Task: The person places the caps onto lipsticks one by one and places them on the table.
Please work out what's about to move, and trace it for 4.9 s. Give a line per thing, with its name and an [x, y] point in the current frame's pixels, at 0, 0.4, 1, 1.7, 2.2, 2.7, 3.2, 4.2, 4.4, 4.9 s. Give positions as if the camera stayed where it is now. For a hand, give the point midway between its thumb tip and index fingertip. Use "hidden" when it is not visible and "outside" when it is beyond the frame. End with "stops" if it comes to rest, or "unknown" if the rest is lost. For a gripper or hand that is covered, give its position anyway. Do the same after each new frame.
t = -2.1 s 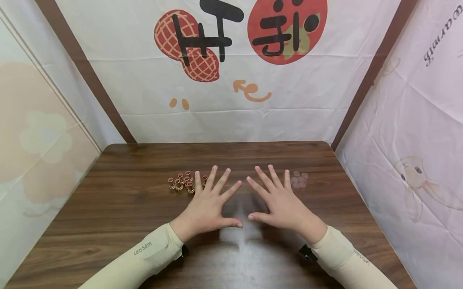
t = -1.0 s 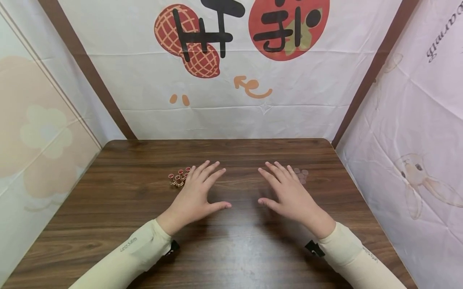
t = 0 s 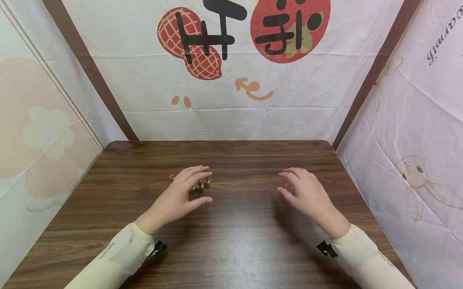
left hand: [203, 187] [194, 186] [179, 183] [163, 178] [155, 176] [160, 179] [165, 182] stops
right hand: [270, 182] [282, 179] [298, 177] [300, 181] [295, 185] [295, 185] [294, 185] [300, 184] [302, 184] [298, 181]

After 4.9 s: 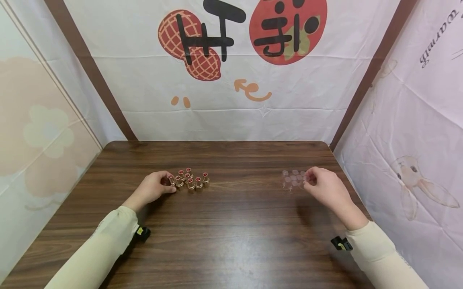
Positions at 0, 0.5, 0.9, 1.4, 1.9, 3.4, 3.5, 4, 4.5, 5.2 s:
gold and red lipstick: [171, 181] [167, 172] [175, 168] [193, 169] [213, 171] [241, 178] stops
clear plastic lipstick cap: [306, 179] [300, 175] [296, 172] [288, 166] [275, 163] [244, 164] [243, 163] [243, 166] [242, 169] [241, 170]
left hand: [166, 185] [161, 177] [168, 176] [187, 172] [206, 177] [233, 183] [233, 182] stops
right hand: [296, 181] [291, 177] [288, 173] [280, 167] [268, 162] [237, 162] [236, 163] [235, 165] [233, 168] [233, 169]

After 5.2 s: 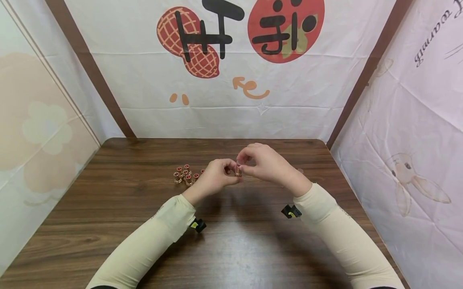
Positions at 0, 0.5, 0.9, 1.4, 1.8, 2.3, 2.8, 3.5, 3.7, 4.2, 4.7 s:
left hand: [231, 176] [230, 176] [227, 176] [223, 176] [226, 174] [227, 172] [227, 170] [229, 169] [235, 170] [249, 172] [251, 170]
right hand: [230, 166] [229, 166] [227, 166] [223, 165] [224, 162] [225, 156] [229, 156] [231, 156] stops

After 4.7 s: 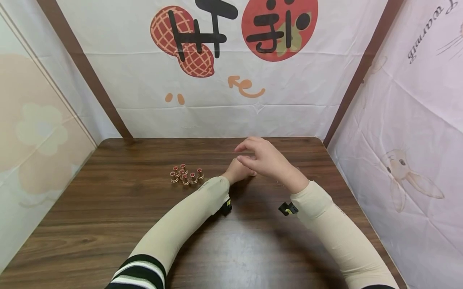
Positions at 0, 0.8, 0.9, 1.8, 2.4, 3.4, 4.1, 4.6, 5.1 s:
left hand: [247, 169] [247, 171] [246, 172] [241, 172] [230, 187] [195, 183] [164, 173] [159, 176] [163, 181]
right hand: [228, 155] [228, 155] [229, 156] [262, 160] [281, 166] [287, 168] [287, 169] [290, 165] [287, 161]

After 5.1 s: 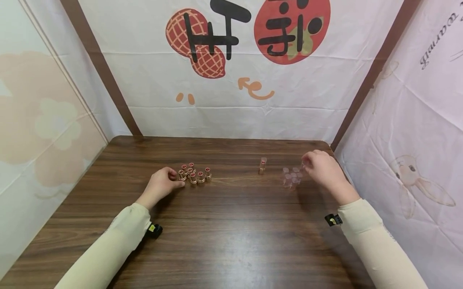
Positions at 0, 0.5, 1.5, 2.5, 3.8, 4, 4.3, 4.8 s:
gold and red lipstick: [182, 176] [182, 176] [190, 166] [228, 169] [244, 173] stops
clear plastic lipstick cap: [303, 164] [299, 161] [291, 157] [276, 155] [246, 162] [245, 164] stops
left hand: [171, 179] [174, 180] [184, 170] [220, 175] [235, 178] stops
right hand: [295, 163] [291, 161] [281, 158] [265, 154] [238, 163] [236, 164] stops

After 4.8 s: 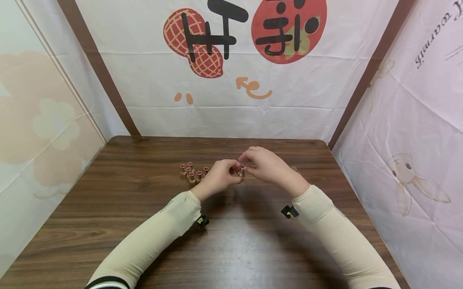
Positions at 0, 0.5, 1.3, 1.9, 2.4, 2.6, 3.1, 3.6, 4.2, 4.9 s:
left hand: [234, 176] [236, 177] [234, 171] [236, 168] [238, 169] [238, 169] [237, 170] [237, 171] [238, 170] [231, 157]
right hand: [233, 165] [237, 166] [250, 161] [268, 166] [278, 168] [283, 169] [288, 171] stops

